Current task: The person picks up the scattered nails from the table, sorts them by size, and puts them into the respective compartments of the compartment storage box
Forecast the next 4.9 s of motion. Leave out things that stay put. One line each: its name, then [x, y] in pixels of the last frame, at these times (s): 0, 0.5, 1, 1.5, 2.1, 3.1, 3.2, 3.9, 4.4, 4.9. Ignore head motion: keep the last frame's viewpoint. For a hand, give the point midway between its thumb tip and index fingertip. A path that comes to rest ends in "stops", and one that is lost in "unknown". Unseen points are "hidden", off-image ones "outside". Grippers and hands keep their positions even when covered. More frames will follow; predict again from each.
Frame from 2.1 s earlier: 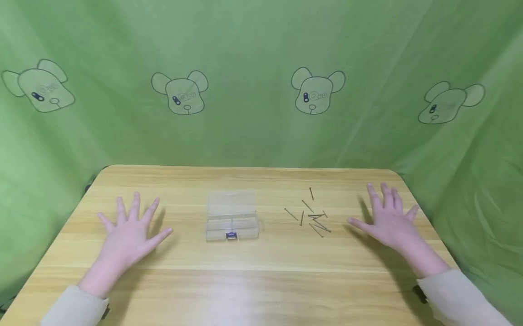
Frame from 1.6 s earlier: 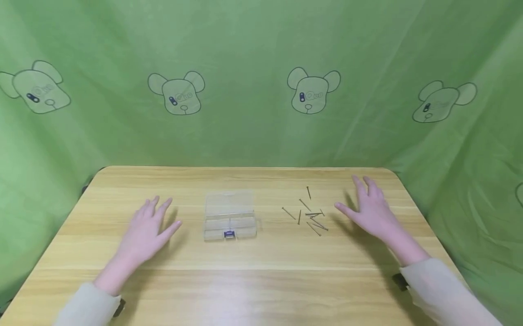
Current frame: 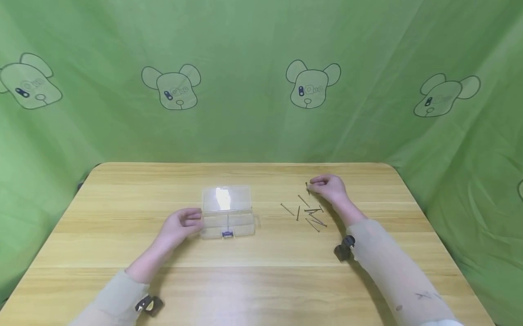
dark metal nail: [308, 188] [311, 184] [310, 185] [306, 184] [278, 186] [225, 207] [222, 210] [218, 221] stops
right hand: [321, 184] [321, 186] [321, 187] [318, 185] [291, 188] [241, 208] [237, 210] [230, 216] [232, 210] [257, 193]

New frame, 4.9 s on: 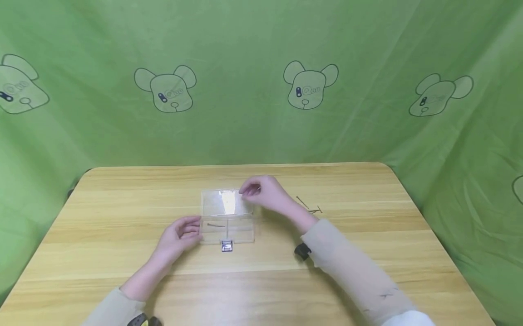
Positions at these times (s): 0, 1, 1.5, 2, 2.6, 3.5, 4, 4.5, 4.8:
dark metal nail: [286, 211] [285, 211] [284, 210] [282, 208] [263, 199] [219, 214] [213, 221] [213, 222] [215, 225]
right hand: [255, 195] [294, 204] [296, 210] [295, 209] [276, 201] [235, 214] [229, 219] stops

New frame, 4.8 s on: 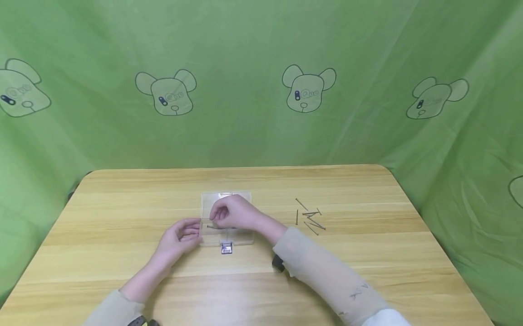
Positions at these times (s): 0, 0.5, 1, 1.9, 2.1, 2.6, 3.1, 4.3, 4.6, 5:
dark metal nail: [301, 204] [301, 204] [301, 203] [301, 202] [301, 203] [301, 200] [301, 200] [267, 191] [251, 194] [231, 199]
right hand: [228, 220] [251, 205] [280, 192] [309, 195] [311, 197] [313, 201] [313, 201] [280, 193] [264, 195] [246, 201]

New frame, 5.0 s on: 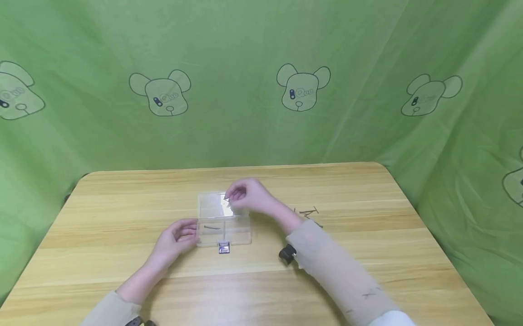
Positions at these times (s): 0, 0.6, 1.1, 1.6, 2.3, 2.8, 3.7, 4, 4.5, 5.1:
dark metal nail: [228, 199] [212, 215] [208, 225] stops
right hand: [242, 201] [226, 215] [221, 223] [223, 221] [250, 202] [274, 201] [302, 212] stops

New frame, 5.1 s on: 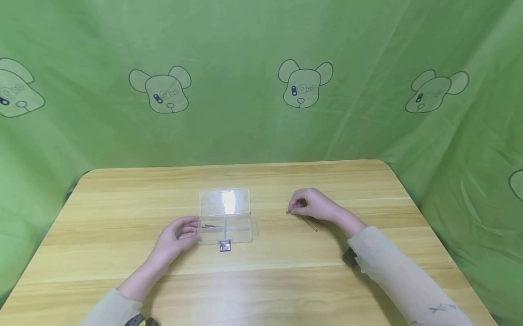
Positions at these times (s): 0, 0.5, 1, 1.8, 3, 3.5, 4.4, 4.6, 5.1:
dark metal nail: [290, 211] [277, 202] [251, 201] [216, 213] [212, 223] stops
right hand: [303, 211] [289, 203] [264, 201] [231, 212] [224, 219] [235, 210] [283, 194] [292, 193] [312, 198]

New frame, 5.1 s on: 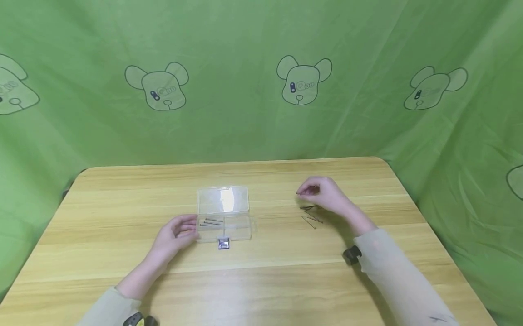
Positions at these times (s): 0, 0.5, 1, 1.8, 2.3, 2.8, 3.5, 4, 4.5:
dark metal nail: [306, 207] [306, 207] [305, 206] [295, 200] [274, 196] [248, 200] [218, 210] [210, 215] [207, 221]
right hand: [310, 195] [317, 203] [318, 205] [309, 201] [288, 197] [262, 201] [235, 209] [226, 214] [223, 217]

